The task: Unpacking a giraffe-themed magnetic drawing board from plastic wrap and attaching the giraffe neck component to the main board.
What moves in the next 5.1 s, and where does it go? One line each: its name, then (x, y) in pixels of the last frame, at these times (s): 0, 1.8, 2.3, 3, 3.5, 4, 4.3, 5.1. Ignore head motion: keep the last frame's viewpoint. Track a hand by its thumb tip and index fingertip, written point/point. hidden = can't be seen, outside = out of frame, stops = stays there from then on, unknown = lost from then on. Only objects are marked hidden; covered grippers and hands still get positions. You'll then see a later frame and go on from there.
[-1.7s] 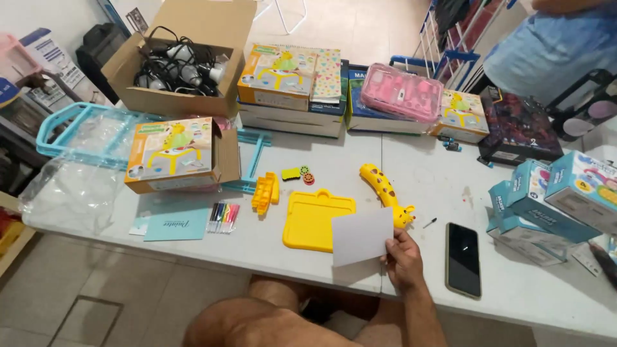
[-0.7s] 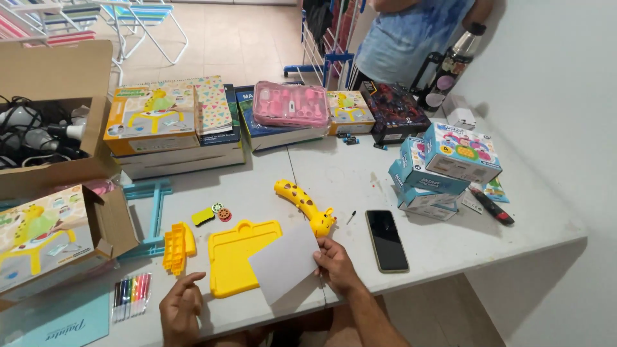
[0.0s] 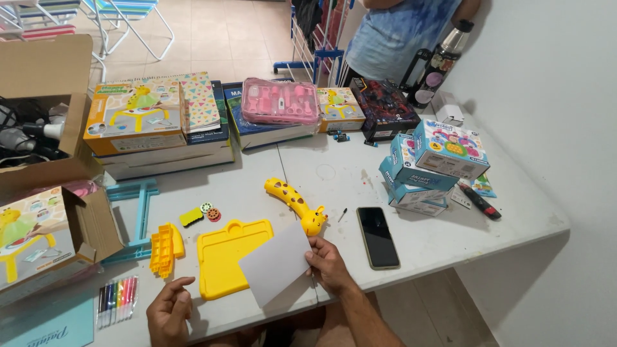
white drawing sheet: (276, 265) (281, 233) (282, 233) (296, 230) (291, 229) (281, 244) (285, 247) (279, 261)
right hand: (304, 252)/(299, 244) (305, 241)/(304, 236) (305, 242)/(306, 237) (312, 241)/(313, 236) (311, 243)/(314, 236) (303, 250)/(307, 232) (308, 248)/(310, 227) (309, 248)/(310, 228)

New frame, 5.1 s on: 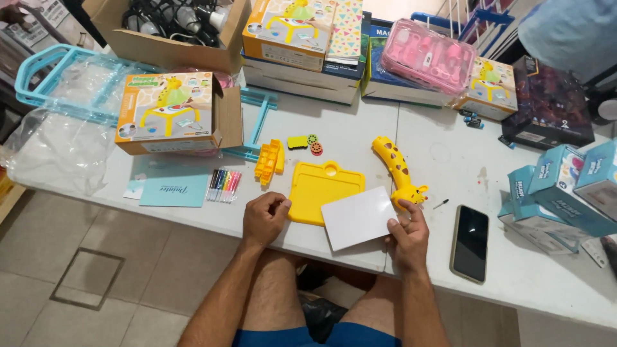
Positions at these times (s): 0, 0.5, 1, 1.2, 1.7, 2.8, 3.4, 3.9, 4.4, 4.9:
white drawing sheet: (360, 219) (359, 218) (356, 220) (361, 216) (369, 211) (359, 216) (361, 214) (360, 212) (362, 212) (369, 208)
left hand: (288, 200)/(287, 205) (288, 200)/(286, 206) (286, 200)/(285, 205) (289, 200)/(287, 204) (291, 202)/(290, 203) (289, 199)/(287, 205) (289, 201)/(288, 206) (284, 202)/(283, 204) (284, 205)/(280, 204) (273, 207)/(271, 207)
right hand: (395, 221)/(403, 203) (392, 221)/(400, 203) (391, 223)/(403, 202) (393, 224)/(404, 203) (392, 222)/(395, 210) (390, 226)/(390, 215) stops

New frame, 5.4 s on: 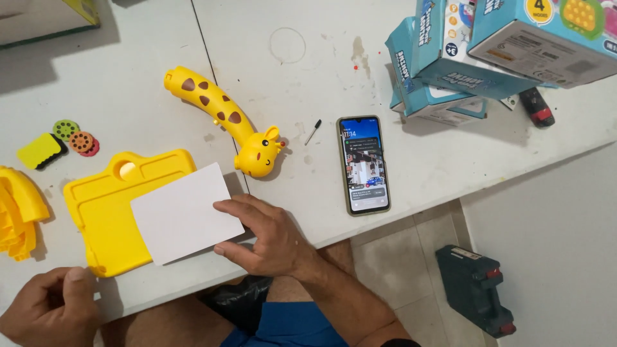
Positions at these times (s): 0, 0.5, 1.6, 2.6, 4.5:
white drawing sheet: (187, 213) (177, 212) (188, 230) (177, 262) (152, 232)
yellow plastic drawing board: (133, 212) (133, 212) (179, 213) (176, 239) (145, 222)
left hand: (77, 269)/(78, 270) (83, 259)/(56, 245) (106, 224)/(110, 211) (115, 295)/(97, 250) (124, 228)/(82, 205)
right hand: (215, 247)/(218, 204) (211, 243)/(211, 202) (224, 232)/(225, 198) (222, 275)/(220, 224) (193, 283)/(203, 230)

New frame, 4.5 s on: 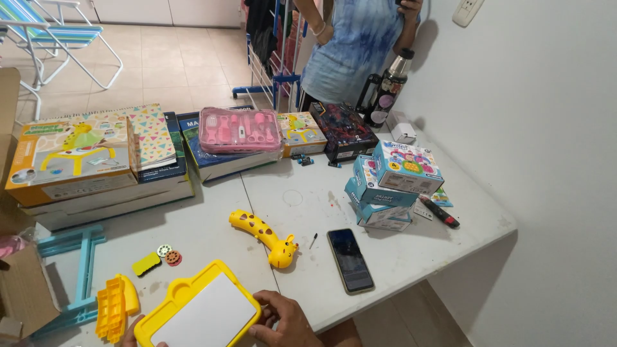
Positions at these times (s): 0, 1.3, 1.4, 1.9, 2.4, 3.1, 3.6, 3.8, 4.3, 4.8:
white drawing sheet: (204, 318) (205, 334) (205, 338) (209, 334) (208, 336) (226, 317) outside outside outside outside
yellow plastic drawing board: (198, 313) (197, 333) (195, 337) (198, 332) (201, 335) (217, 317) outside outside outside outside
left hand: (169, 335)/(141, 315) (166, 343)/(140, 321) (165, 346)/(142, 321) (169, 342)/(147, 319) outside/(144, 325) outside/(155, 342) outside/(194, 337) outside/(196, 334) outside/(183, 339) (191, 346)/(184, 330)
right hand: (248, 328)/(251, 295) (297, 227)/(278, 199) (227, 258)/(204, 232) outside unknown

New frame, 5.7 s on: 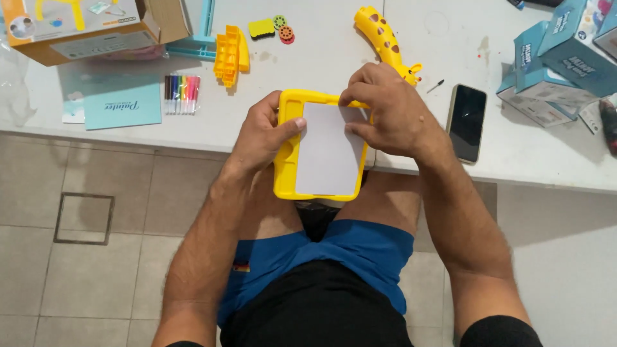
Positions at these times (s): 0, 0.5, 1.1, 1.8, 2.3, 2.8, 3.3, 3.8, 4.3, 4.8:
left hand: (307, 119)/(304, 105) (307, 117)/(306, 104) (310, 115)/(308, 104) (305, 117)/(303, 107) (307, 120)/(307, 107) (310, 120)/(304, 112) (311, 121)/(306, 119) (315, 125)/(310, 123) stops
right hand: (346, 126)/(342, 106) (351, 113)/(335, 106) (349, 110)/(338, 105) (364, 115)/(338, 99) (367, 117)/(344, 105) (361, 117)/(338, 116) (361, 121)/(336, 120) (360, 122)/(331, 120) (348, 134)/(332, 122) (346, 131)/(329, 117)

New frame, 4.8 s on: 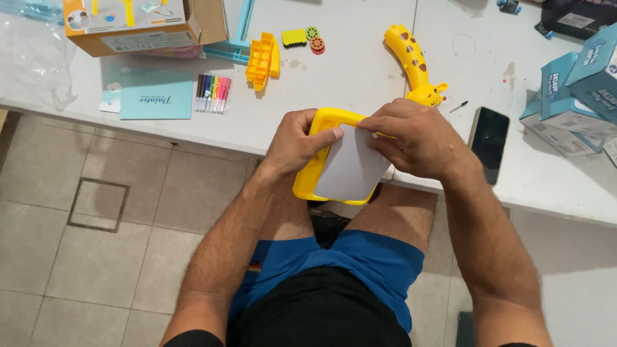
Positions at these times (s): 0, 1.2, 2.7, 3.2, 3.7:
white drawing sheet: (352, 165) (353, 163) (372, 186) (386, 190) (386, 191)
yellow plastic drawing board: (343, 157) (346, 157) (366, 178) (380, 179) (378, 179)
left hand: (343, 131)/(337, 131) (340, 128)/(333, 130) (370, 170)/(374, 158) (405, 162)/(395, 159) (404, 161)/(392, 160)
right hand: (371, 142)/(356, 127) (370, 132)/(375, 118) (397, 182)/(396, 166) (404, 179)/(404, 163) (403, 180)/(404, 165)

